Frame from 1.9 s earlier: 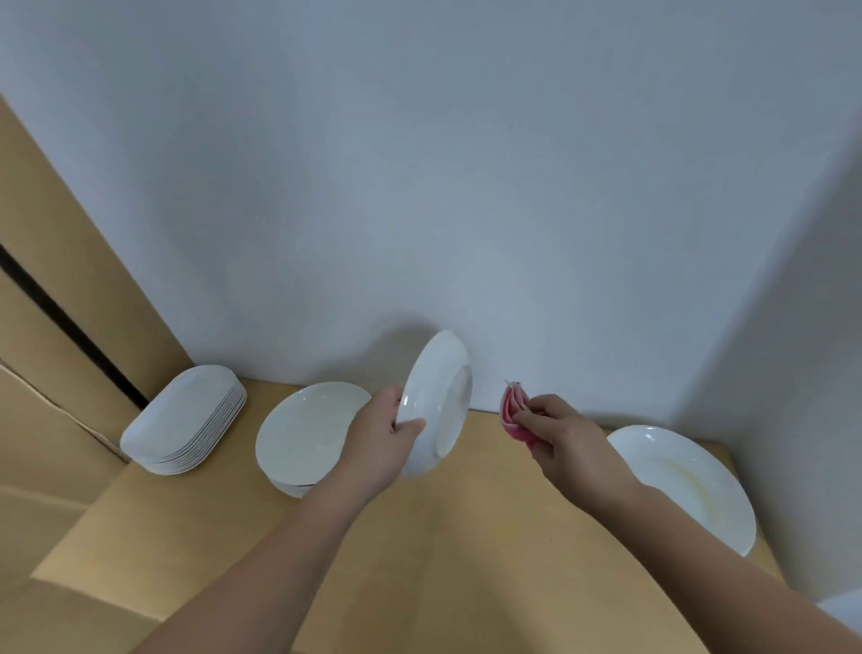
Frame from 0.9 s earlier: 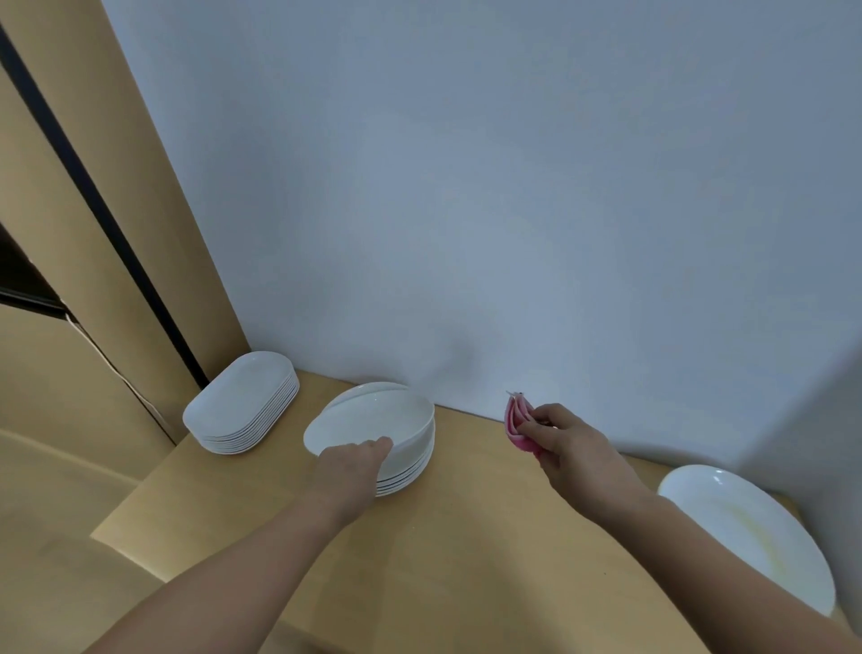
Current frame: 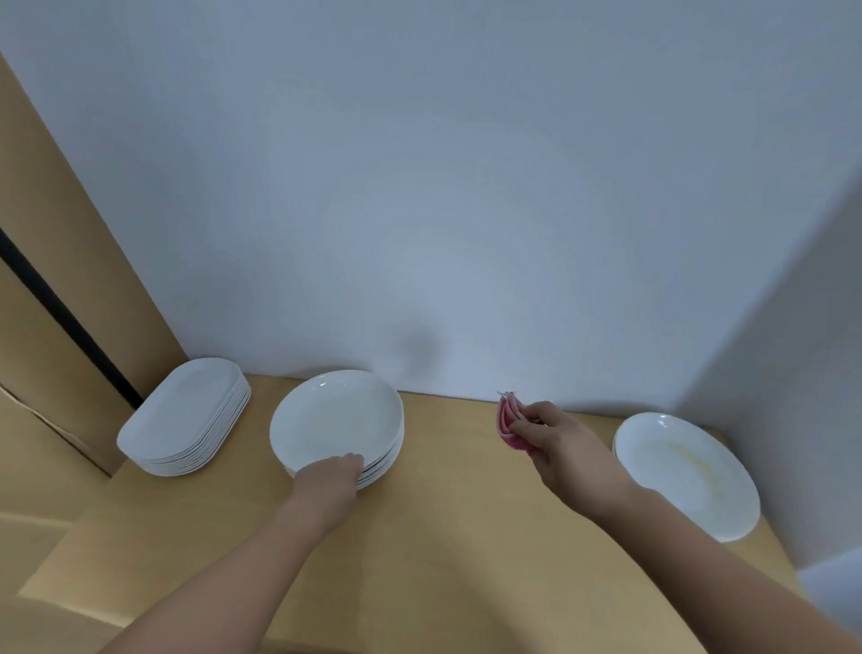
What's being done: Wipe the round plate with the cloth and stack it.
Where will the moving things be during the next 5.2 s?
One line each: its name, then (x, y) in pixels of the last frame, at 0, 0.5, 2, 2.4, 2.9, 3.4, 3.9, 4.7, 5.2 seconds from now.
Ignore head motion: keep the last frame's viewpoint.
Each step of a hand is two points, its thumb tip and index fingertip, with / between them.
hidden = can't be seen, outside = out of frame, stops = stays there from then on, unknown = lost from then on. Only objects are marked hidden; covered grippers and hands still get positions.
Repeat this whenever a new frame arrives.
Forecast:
pink cloth: (509, 422) (636, 451) (787, 491) (774, 453) (622, 415) (544, 439) (527, 453) (503, 481) (510, 511)
round white plate: (687, 475) (687, 475) (687, 471) (667, 461) (539, 470) (527, 488) stops
left hand: (339, 478)/(353, 477) (512, 446)/(512, 438) (629, 462)/(637, 460) (602, 458)/(612, 451) (478, 485)/(492, 464) (470, 502)/(481, 486) (468, 494)/(491, 475) (462, 450)/(466, 450) (470, 451)/(478, 460)
right hand: (536, 447)/(509, 435) (656, 479)/(627, 459) (816, 520)/(781, 495) (798, 488)/(771, 464) (632, 428)/(612, 416) (564, 453)/(540, 440) (510, 488)/(502, 433) (475, 491)/(474, 463) (516, 534)/(491, 522)

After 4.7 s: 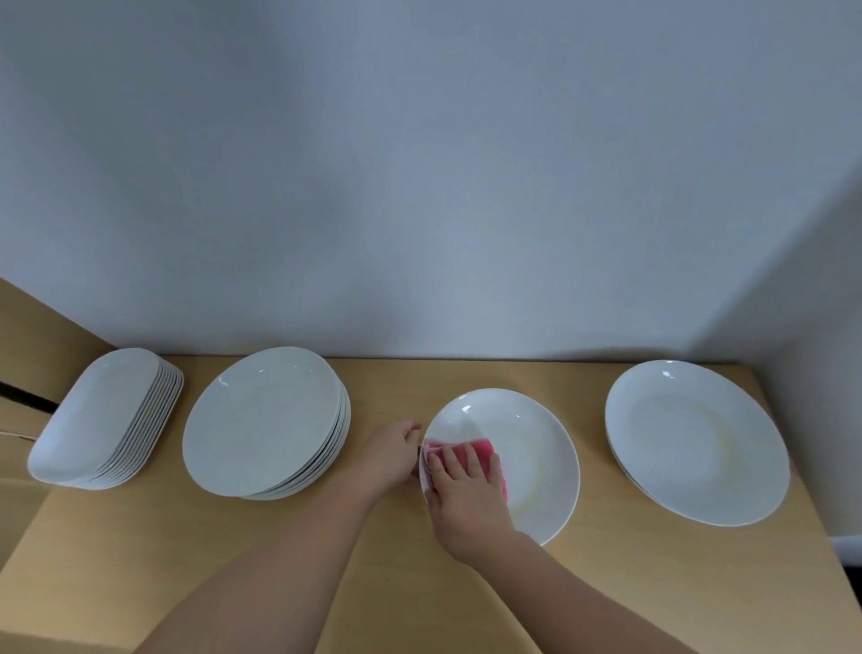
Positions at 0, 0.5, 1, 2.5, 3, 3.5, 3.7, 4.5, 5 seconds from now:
pink cloth: (466, 461) (471, 502) (548, 464) (523, 418) (530, 513) (575, 506) (597, 494) (628, 462) (597, 393)
round white plate: (500, 468) (499, 469) (498, 471) (496, 469) (500, 469) (500, 472) (500, 472) (502, 461) (535, 463)
left hand: (417, 430)/(426, 424) (428, 428)/(439, 437) (428, 431)/(442, 426) (428, 435)/(443, 426) (429, 436)/(443, 430) (466, 455)/(465, 428) (514, 512)/(503, 492) (515, 518)/(531, 503) (509, 441)/(505, 461)
right hand: (431, 479)/(433, 441) (476, 532)/(450, 515) (568, 488)/(539, 480) (528, 450)/(508, 432) (549, 531)/(506, 525) (585, 510)/(558, 496) (611, 500)/(579, 487) (644, 461)/(622, 469) (634, 406)/(590, 407)

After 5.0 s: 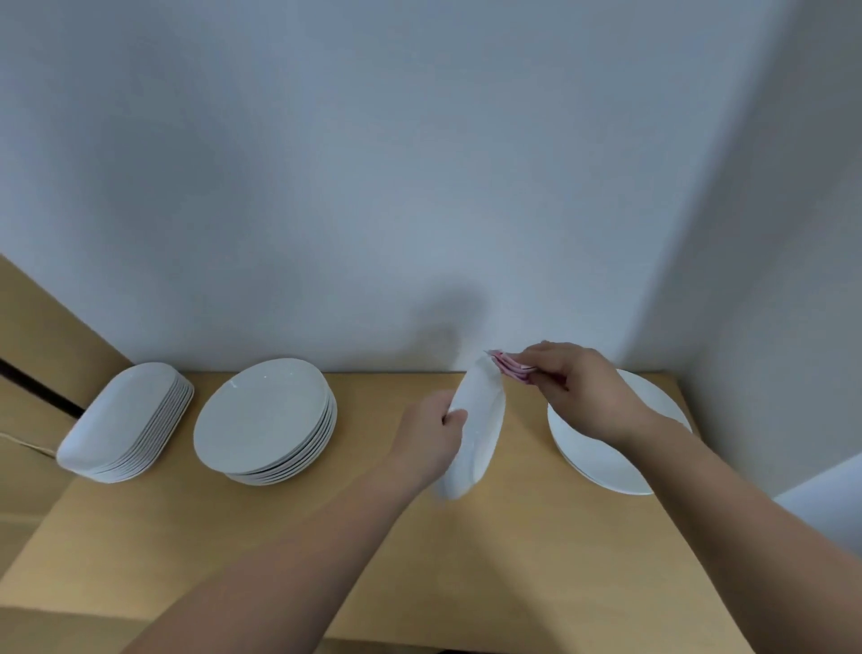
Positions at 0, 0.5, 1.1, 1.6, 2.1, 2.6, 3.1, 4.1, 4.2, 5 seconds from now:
pink cloth: (512, 365) (441, 377) (387, 384) (424, 396) (460, 460) (436, 440) (415, 399) (453, 369) (458, 359) (410, 336)
round white plate: (473, 426) (440, 440) (414, 449) (410, 455) (396, 428) (411, 426) (423, 438) (423, 426) (420, 422) (296, 377)
left hand: (455, 412)/(451, 427) (425, 427)/(434, 421) (384, 440)/(386, 425) (374, 450)/(366, 444) (381, 442)/(368, 437) (394, 439)/(402, 430) (400, 448)/(400, 450) (401, 426)/(401, 420) (397, 420)/(396, 413) (276, 426)/(279, 430)
right hand: (538, 374)/(506, 374) (457, 394)/(428, 383) (411, 398)/(375, 384) (436, 400)/(412, 387) (467, 444)/(446, 434) (441, 458)/(418, 432) (421, 398)/(409, 381) (472, 378)/(448, 366) (478, 368)/(454, 355) (439, 344)/(399, 332)

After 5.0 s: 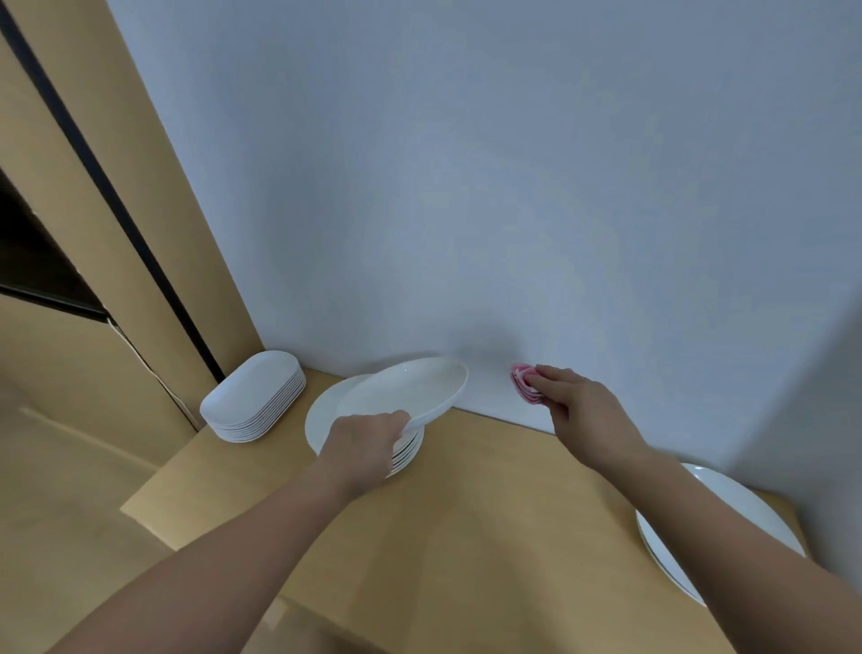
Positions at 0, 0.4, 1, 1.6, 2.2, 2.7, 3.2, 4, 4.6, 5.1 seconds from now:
pink cloth: (525, 383) (503, 391) (493, 403) (651, 462) (762, 547) (757, 556) (755, 543) (555, 493) (542, 493) (533, 477)
round white plate: (403, 395) (370, 410) (363, 417) (355, 421) stops
round white plate: (727, 527) (727, 527) (727, 527) (727, 527) (727, 527) (724, 533) (720, 518) (536, 504) (541, 509) (543, 506)
left hand: (387, 431)/(390, 435) (351, 445)/(370, 442) (345, 457)/(362, 453) (473, 454)/(475, 450) (630, 511)/(620, 522) (631, 512)/(627, 503) (627, 500)/(626, 487) (471, 495)/(474, 495) (481, 500)/(480, 501) (472, 500)/(499, 500)
right hand: (550, 397)/(516, 377) (530, 405)/(497, 385) (523, 421)/(489, 406) (679, 485)/(634, 453) (802, 581)/(745, 541) (796, 592)/(742, 547) (786, 575)/(736, 530) (576, 513)/(546, 484) (556, 511)/(531, 481) (514, 515)/(515, 466)

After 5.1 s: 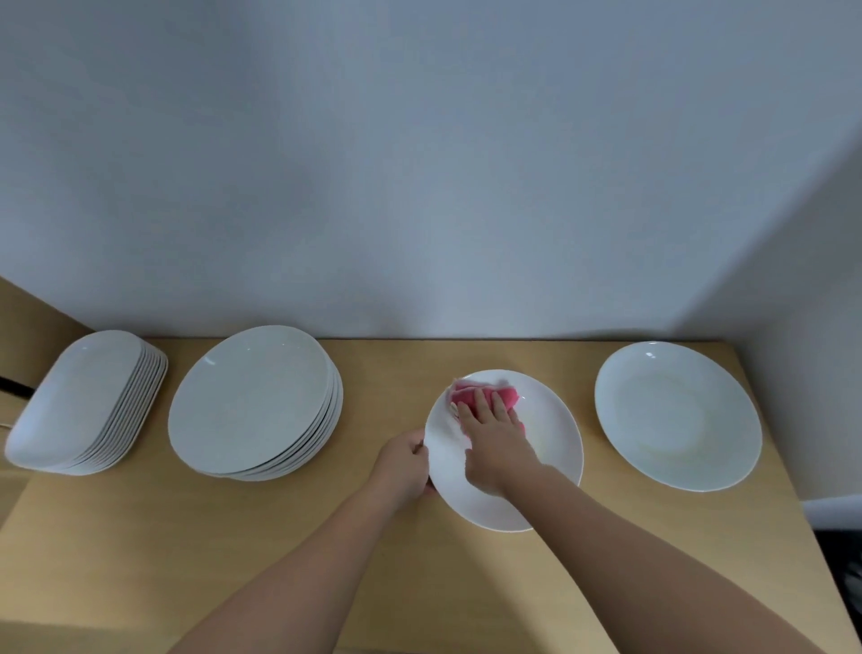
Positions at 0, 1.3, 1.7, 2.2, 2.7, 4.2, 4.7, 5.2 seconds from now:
pink cloth: (482, 399) (532, 480) (539, 444) (473, 403) (516, 475) (582, 441) (615, 432) (587, 383)
round white plate: (504, 450) (503, 449) (502, 449) (503, 449) (499, 453) (500, 453) (500, 449) (515, 437)
left hand: (421, 452)/(451, 441) (428, 441)/(448, 404) (425, 441)/(447, 408) (425, 435)/(436, 400) (424, 434)/(441, 411) (556, 532)/(533, 496) (517, 514)/(529, 481) (481, 414)/(493, 421)
right hand: (470, 448)/(460, 392) (550, 498)/(546, 503) (562, 476)/(529, 441) (490, 429)/(463, 393) (552, 494)/(507, 484) (595, 451)/(584, 449) (628, 442)/(617, 445) (596, 394)/(604, 402)

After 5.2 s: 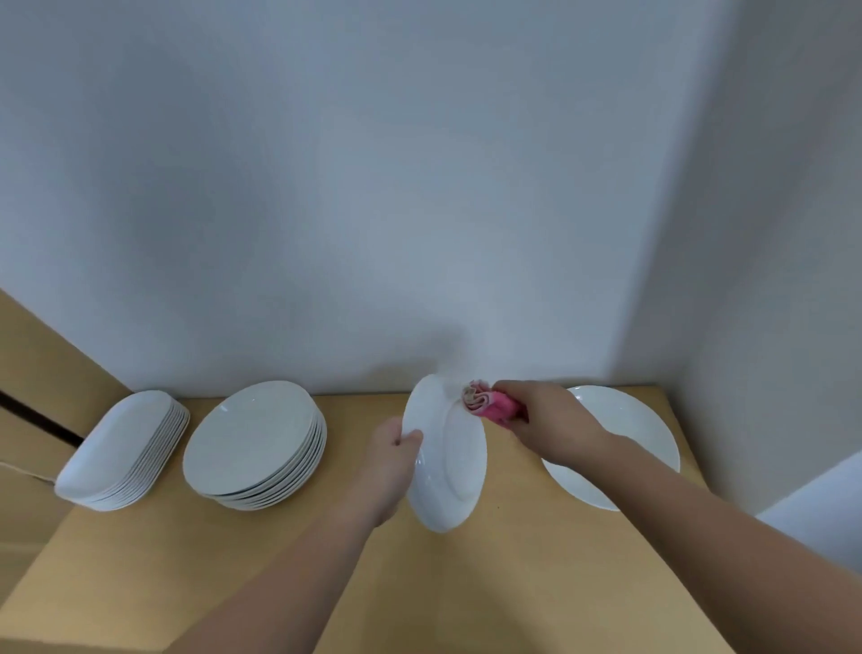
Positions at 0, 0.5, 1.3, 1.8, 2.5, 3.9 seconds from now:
pink cloth: (490, 403) (413, 406) (389, 460) (400, 468) (431, 511) (445, 427)
round white plate: (444, 453) (416, 470) (416, 486) (426, 490) (429, 484) (437, 479)
left hand: (415, 434)/(427, 440) (380, 455)/(387, 442) (375, 468)/(382, 458) (381, 450)/(387, 461) (395, 464)/(384, 469) (406, 468)/(387, 461)
right hand: (498, 412)/(504, 417) (434, 407)/(417, 398) (419, 478)/(372, 463) (429, 494)/(377, 479) (455, 547)/(425, 549) (446, 428)/(434, 415)

